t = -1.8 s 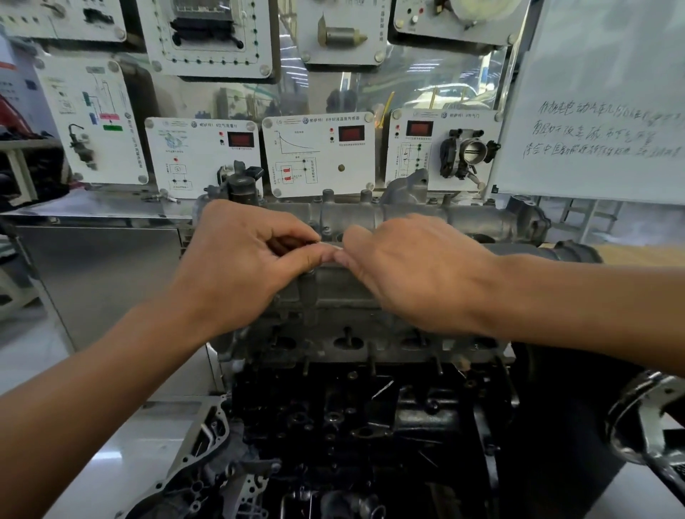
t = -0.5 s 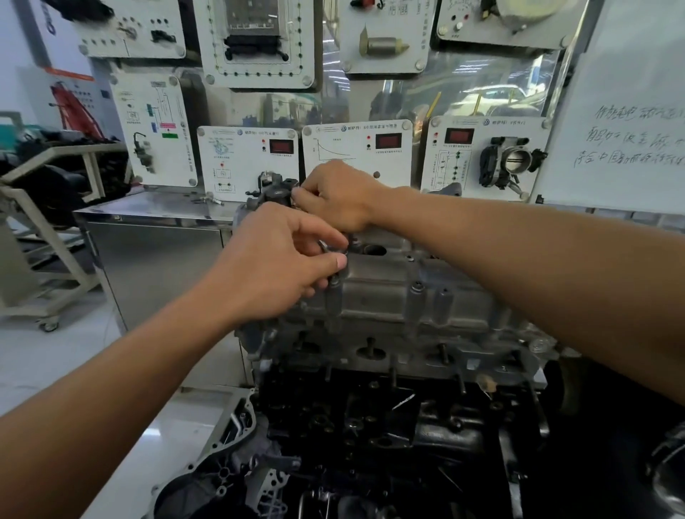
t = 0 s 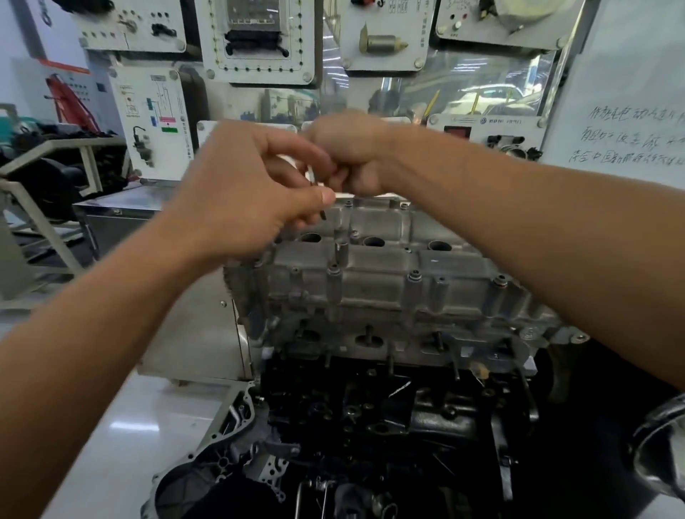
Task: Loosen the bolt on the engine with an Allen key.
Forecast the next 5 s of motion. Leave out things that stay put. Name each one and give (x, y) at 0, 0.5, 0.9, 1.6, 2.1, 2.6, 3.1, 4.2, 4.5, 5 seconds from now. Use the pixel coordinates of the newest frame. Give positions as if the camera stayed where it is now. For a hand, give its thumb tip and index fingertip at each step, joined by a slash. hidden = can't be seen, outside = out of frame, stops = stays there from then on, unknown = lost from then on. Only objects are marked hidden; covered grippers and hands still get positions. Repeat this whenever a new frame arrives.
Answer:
silver Allen key: (314, 184) (292, 259) (278, 258) (288, 259) (285, 254) (300, 255) (310, 247) (302, 247) (299, 256) (292, 245)
left hand: (331, 199)/(333, 166) (271, 255)/(290, 251) (263, 253)/(281, 249) (264, 254)/(282, 261) (262, 246)/(281, 244) (283, 241)/(279, 247) (287, 240)/(277, 246) (267, 252)/(271, 244) (267, 264)/(264, 265) (271, 246)/(288, 243)
right hand: (302, 165)/(299, 159) (300, 263)/(337, 301) (284, 262)/(320, 304) (301, 261)/(329, 301) (290, 257)/(325, 285) (306, 233)/(317, 248) (323, 208)/(310, 186) (314, 209)/(320, 234) (303, 208)/(346, 243) (303, 235)/(351, 267)

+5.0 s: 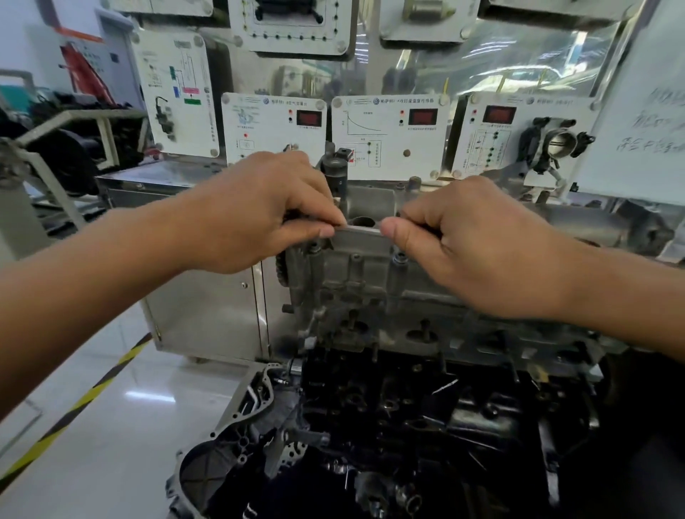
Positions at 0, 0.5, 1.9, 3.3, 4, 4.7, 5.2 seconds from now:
silver Allen key: (362, 230) (341, 240) (348, 243) (352, 243) (349, 245) (347, 234) (328, 226)
left hand: (335, 230)/(351, 228) (322, 225)/(333, 235) (320, 228)/(328, 236) (329, 208)/(332, 196) (323, 215)/(329, 216) (315, 249)/(315, 213) (313, 239)/(314, 213)
right hand: (379, 219)/(433, 258) (355, 234)/(377, 289) (361, 244)/(396, 287) (367, 246)/(406, 282) (364, 250)/(405, 286) (361, 238)/(410, 268) (342, 229)/(365, 242)

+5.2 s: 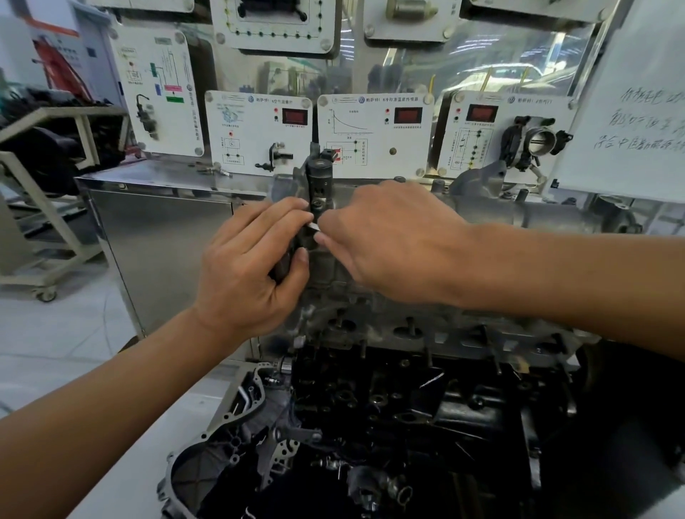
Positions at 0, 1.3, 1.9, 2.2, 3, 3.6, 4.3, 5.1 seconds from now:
silver Allen key: (315, 227) (318, 223) (330, 224) (369, 223) (359, 193) (333, 186) (331, 189) (324, 136)
left hand: (300, 239)/(300, 214) (315, 228)/(308, 216) (329, 214)/(307, 226) (335, 215)/(307, 234) (350, 193)/(352, 178) (331, 203)/(332, 175) (326, 199)/(330, 190) (325, 142)/(322, 137)
right hand: (328, 229)/(351, 242) (320, 223)/(337, 229) (328, 238)/(340, 241) (412, 241)/(384, 243) (384, 194)/(378, 203) (338, 174)/(332, 175) (351, 174)/(345, 182) (350, 110)/(355, 116)

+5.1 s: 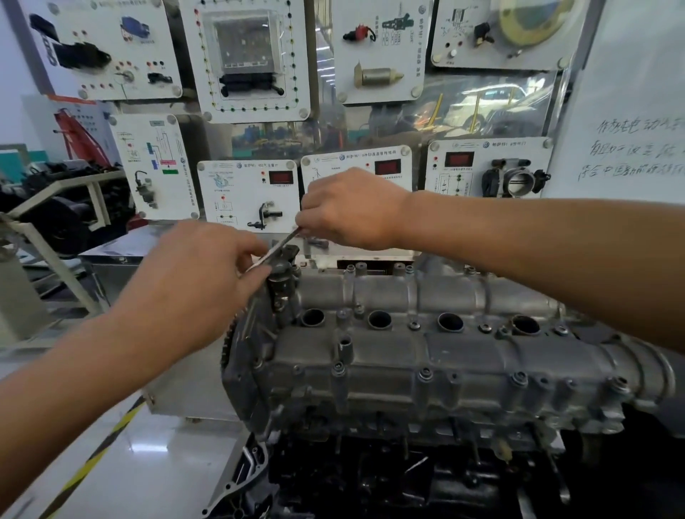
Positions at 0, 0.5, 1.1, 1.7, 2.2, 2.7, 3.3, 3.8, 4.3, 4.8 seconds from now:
silver Allen key: (275, 249) (335, 233) (330, 249) (336, 257) (329, 260) (328, 259) (339, 251) (303, 227) (286, 231) (302, 222)
left hand: (272, 262)/(270, 255) (302, 238)/(317, 233) (290, 250)/(308, 253) (292, 253)/(308, 253) (287, 251)/(299, 258) (289, 256)/(294, 263) (334, 250)/(302, 263) (302, 241)/(298, 246) (292, 240)/(296, 242) (299, 235)/(299, 243)
right hand: (299, 221)/(309, 218) (353, 234)/(366, 246) (356, 248)/(360, 268) (360, 261)/(362, 271) (352, 264)/(372, 280) (354, 264)/(360, 274) (359, 254)/(368, 270) (310, 215)/(304, 219) (303, 216)/(283, 213) (316, 207)/(306, 212)

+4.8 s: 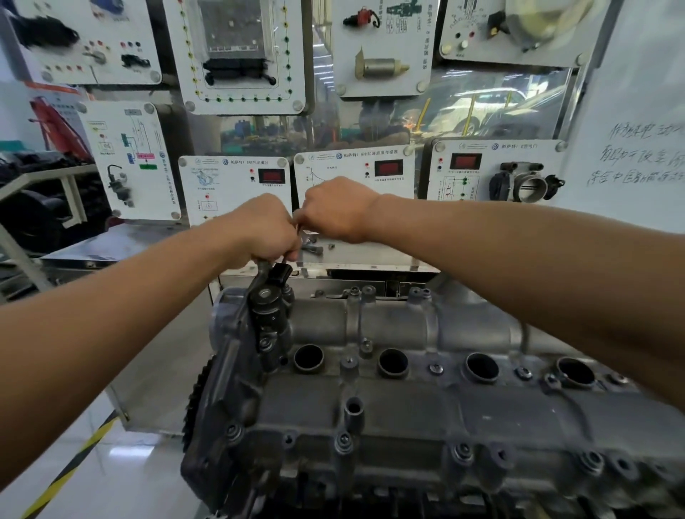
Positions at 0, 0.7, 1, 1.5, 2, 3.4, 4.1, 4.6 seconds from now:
silver Allen key: (295, 231) (388, 232) (402, 278) (394, 293) (379, 309) (387, 296) (395, 262) (347, 269)
left hand: (292, 248)/(292, 257) (353, 242)/(358, 237) (363, 273)/(375, 270) (361, 278)/(372, 274) (354, 285)/(368, 283) (382, 283)/(371, 294) (385, 262)/(347, 280) (352, 258)/(345, 274)
right hand: (312, 214)/(301, 218) (428, 229)/(451, 235) (420, 289)/(460, 319) (416, 308)/(443, 341) (389, 328)/(413, 349) (405, 312)/(416, 319) (397, 244)/(387, 249) (345, 230)/(332, 232)

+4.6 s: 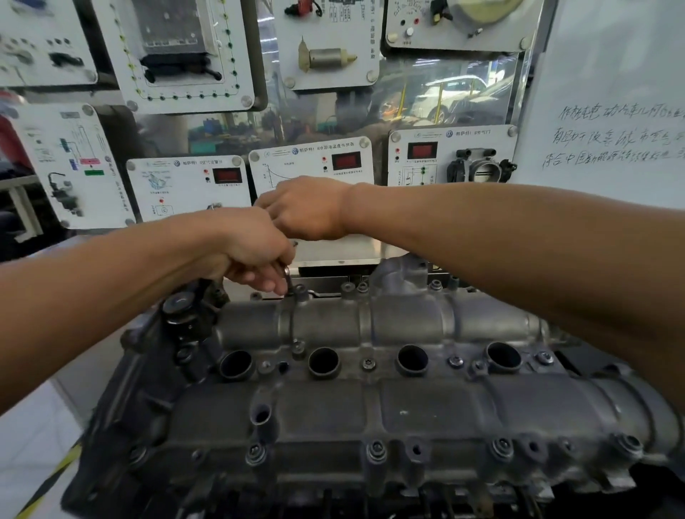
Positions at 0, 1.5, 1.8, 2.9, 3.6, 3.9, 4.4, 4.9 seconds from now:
silver Allen key: (286, 268) (394, 283) (392, 298) (389, 286) (398, 287) (391, 287) (389, 281) (401, 290)
left hand: (288, 256)/(280, 273) (363, 268)/(379, 271) (372, 269)/(390, 269) (376, 262)/(349, 290) (380, 248)/(380, 281) (372, 251)/(376, 286) (370, 250)/(379, 288) (389, 270)/(378, 290)
right hand: (282, 227)/(272, 230) (410, 290)/(444, 323) (395, 316)/(425, 343) (417, 302)/(422, 326) (422, 304)/(424, 320) (418, 304)/(438, 327) (419, 294)/(432, 322) (416, 294)/(416, 315)

